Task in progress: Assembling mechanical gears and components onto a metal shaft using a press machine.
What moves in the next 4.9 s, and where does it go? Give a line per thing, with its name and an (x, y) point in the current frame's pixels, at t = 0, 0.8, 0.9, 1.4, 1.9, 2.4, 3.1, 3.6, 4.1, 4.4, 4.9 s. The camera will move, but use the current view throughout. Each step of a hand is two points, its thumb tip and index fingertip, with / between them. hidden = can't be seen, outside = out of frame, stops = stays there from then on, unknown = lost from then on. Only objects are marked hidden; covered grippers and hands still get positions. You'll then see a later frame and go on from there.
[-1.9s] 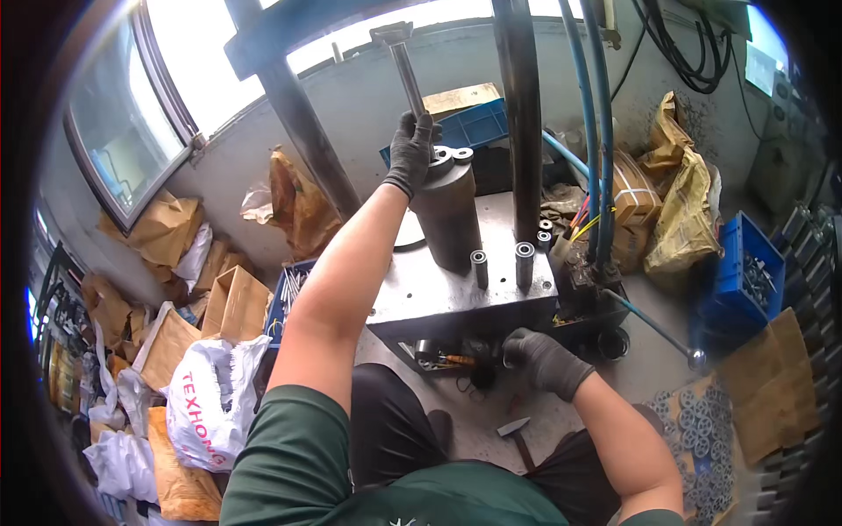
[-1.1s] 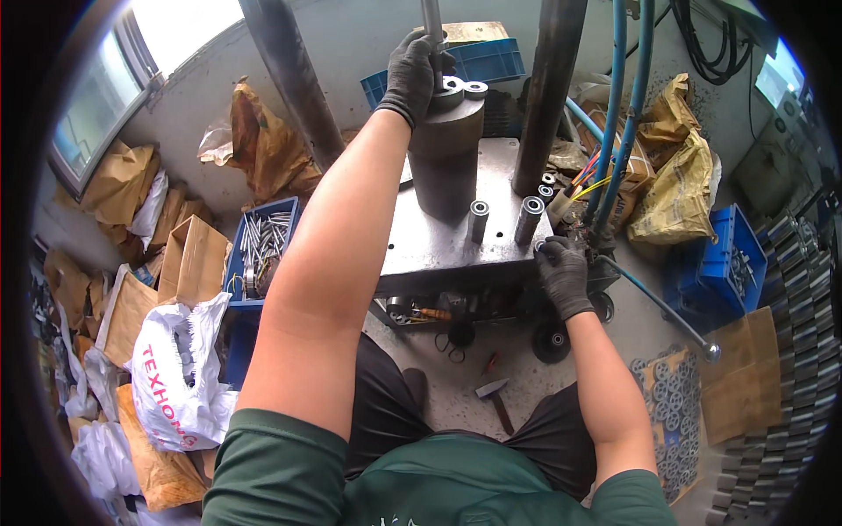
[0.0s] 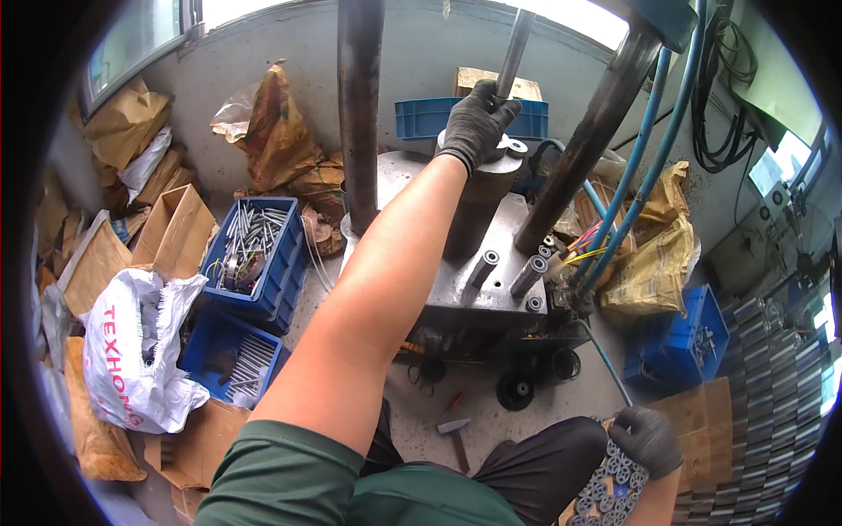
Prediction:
blue press lever with chrome ball knob: (609, 368) (609, 371) (609, 370) (608, 370) (609, 370) (612, 367) (628, 350) (614, 365) (613, 374) (615, 371) (618, 369)
left hand: (518, 107)/(500, 93) (512, 99)/(501, 96) (512, 99)/(501, 96) (508, 112)/(495, 92) (508, 115)/(496, 92) (506, 117)/(495, 99) (495, 103)/(490, 94) (491, 92)/(496, 96) (507, 105)/(498, 108) stops
right hand: (614, 430)/(620, 424) (615, 429)/(620, 426) (614, 429)/(620, 427) (612, 429)/(621, 427) (614, 429)/(622, 427) (625, 421)/(627, 417) (661, 369)/(660, 354) (627, 423)/(627, 404) (617, 435)/(617, 427) (619, 431)/(620, 418) (629, 422)/(627, 408)

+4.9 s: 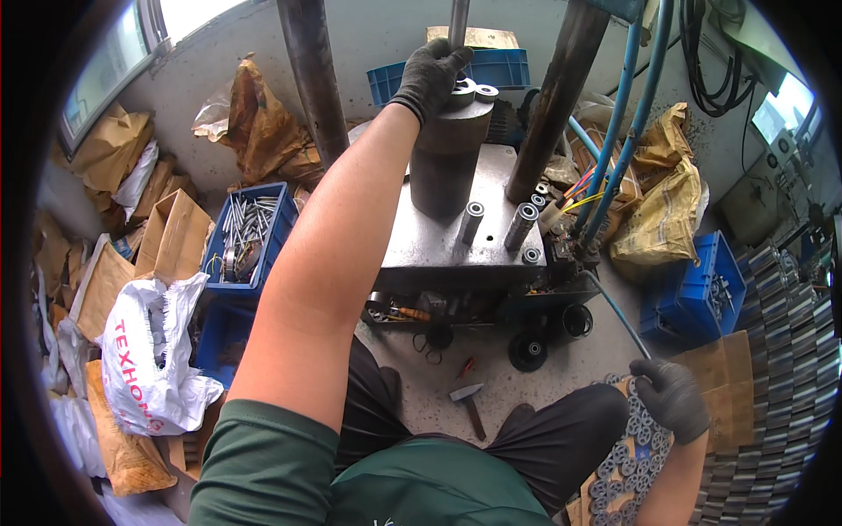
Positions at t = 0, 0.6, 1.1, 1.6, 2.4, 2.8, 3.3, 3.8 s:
blue press lever with chrome ball knob: (625, 322) (625, 324) (626, 320) (644, 306) (658, 244) (660, 242) (658, 266) (654, 322)
left hand: (471, 52)/(467, 57) (471, 54)/(467, 59) (471, 54)/(468, 59) (476, 55)/(472, 59) (413, 37)/(422, 49) (453, 53)/(451, 51) (441, 48)/(437, 46) (466, 74)/(451, 61)
right hand: (641, 381)/(637, 366) (640, 385)/(636, 369) (646, 374)/(641, 358) (690, 310)/(691, 295) (706, 167)/(706, 161) (704, 169)/(703, 162) (714, 210)/(715, 204) (597, 329)/(594, 305)

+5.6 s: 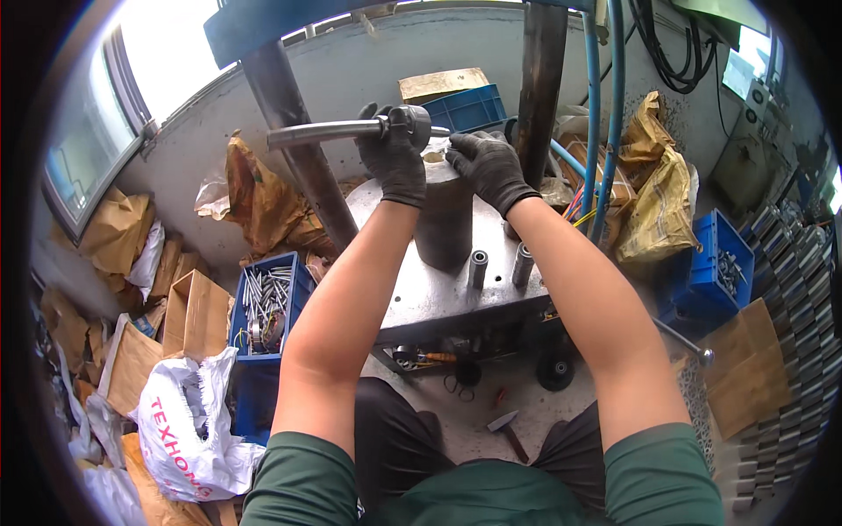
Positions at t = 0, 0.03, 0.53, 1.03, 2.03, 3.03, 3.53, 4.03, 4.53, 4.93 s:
steel shaft with gear: (375, 128) (375, 127) (389, 126) (407, 92) (409, 80) (426, 71) (435, 65) (446, 65) stops
blue press lever with chrome ball knob: (667, 329) (667, 329) (667, 329) (667, 329) (644, 249) (651, 313) (635, 311) (635, 311) (636, 321) (636, 336)
left hand: (401, 109)/(375, 104) (402, 109)/(378, 104) (420, 116)/(410, 121) (429, 100)/(428, 104) (429, 93)/(427, 96) (455, 93)/(438, 90) (458, 96)/(443, 79) (467, 88)/(451, 77) stops
right hand: (451, 153)/(456, 139) (451, 155)/(455, 138) (452, 152)/(458, 139) (575, 242)/(571, 231) (668, 177)/(665, 164) (674, 323)/(670, 297) (664, 353)/(653, 337) (663, 352)/(656, 343) (666, 370)/(657, 359) (652, 400)/(653, 398)

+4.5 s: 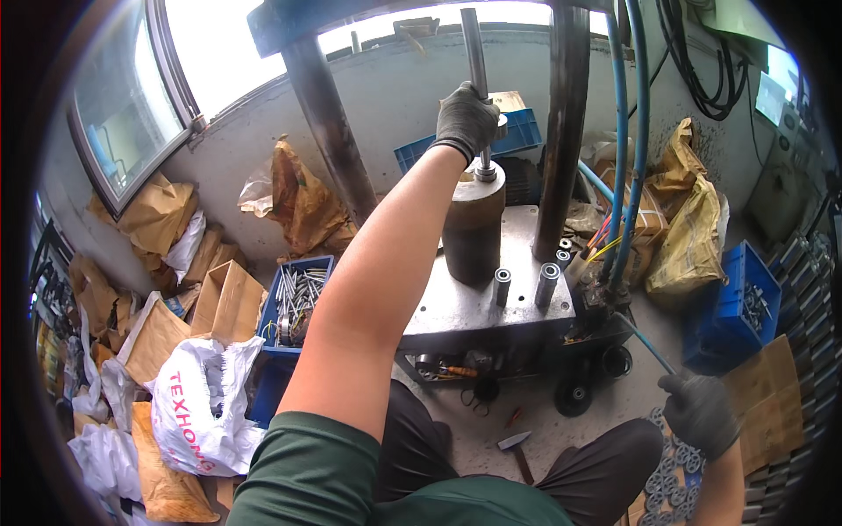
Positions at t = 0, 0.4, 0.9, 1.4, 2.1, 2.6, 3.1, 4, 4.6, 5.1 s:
blue press lever with chrome ball knob: (650, 347) (650, 363) (654, 356) (660, 332) (651, 345) (652, 365) (654, 361) stops
right hand: (676, 399)/(668, 387) (660, 430)/(661, 428) (667, 411)/(667, 398) (699, 322)/(700, 304) (684, 379)/(678, 352) (660, 429)/(657, 416) (664, 421)/(661, 413) (667, 419)/(664, 412) (666, 419)/(663, 412) (671, 406)/(668, 395)

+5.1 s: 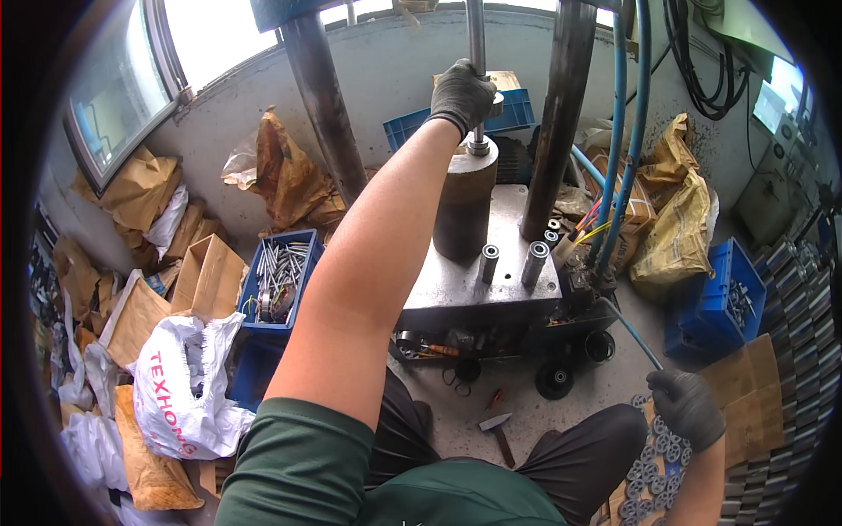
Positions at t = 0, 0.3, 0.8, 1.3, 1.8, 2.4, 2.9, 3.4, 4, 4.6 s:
steel shaft with gear: (478, 66) (476, 67) (474, 68) (476, 66) (403, 221) (469, 302) (462, 356) (513, 386) outside hidden
blue press lever with chrome ball knob: (639, 342) (639, 342) (654, 296) (662, 259) (655, 302) (654, 333) stops
right hand: (656, 392)/(652, 381) (658, 394)/(653, 381) (709, 246)/(708, 237) (691, 179)/(690, 170) (700, 265)/(700, 257) (649, 368)/(648, 356) (509, 365)/(495, 366) (550, 378)/(519, 386) outside unknown

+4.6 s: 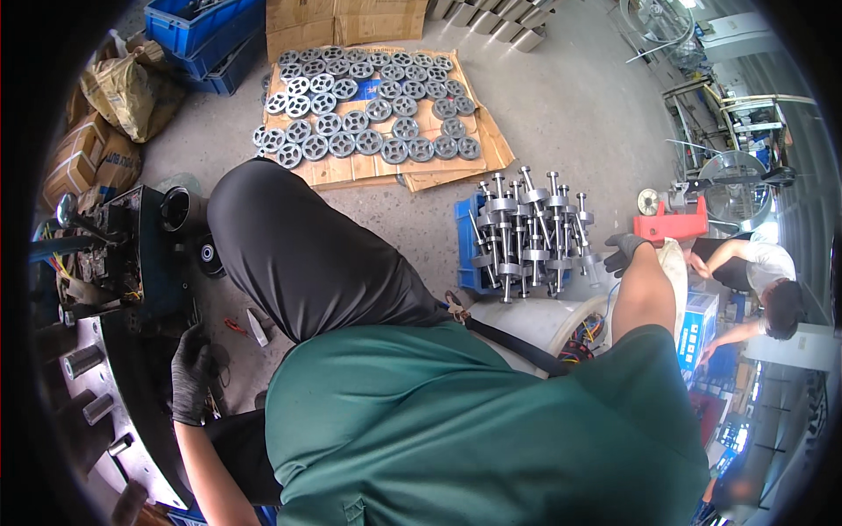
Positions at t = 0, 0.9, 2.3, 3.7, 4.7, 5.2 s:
stepped steel shaft: hidden hidden (339, 445) (111, 400) (120, 367) (131, 319)
grey metal gear: hidden hidden (202, 180) (78, 349) (92, 363) (119, 296)
left hand: (207, 347)/(204, 324) (147, 467)/(136, 454) (341, 450)/(339, 450) (126, 398)/(123, 388) (133, 377)/(128, 368) (147, 370)/(133, 362)
right hand: (608, 240)/(606, 252) (360, 79)/(361, 83) (191, 193)/(194, 191) (82, 347)/(71, 351) (83, 362)/(81, 354) (127, 323)/(135, 316)

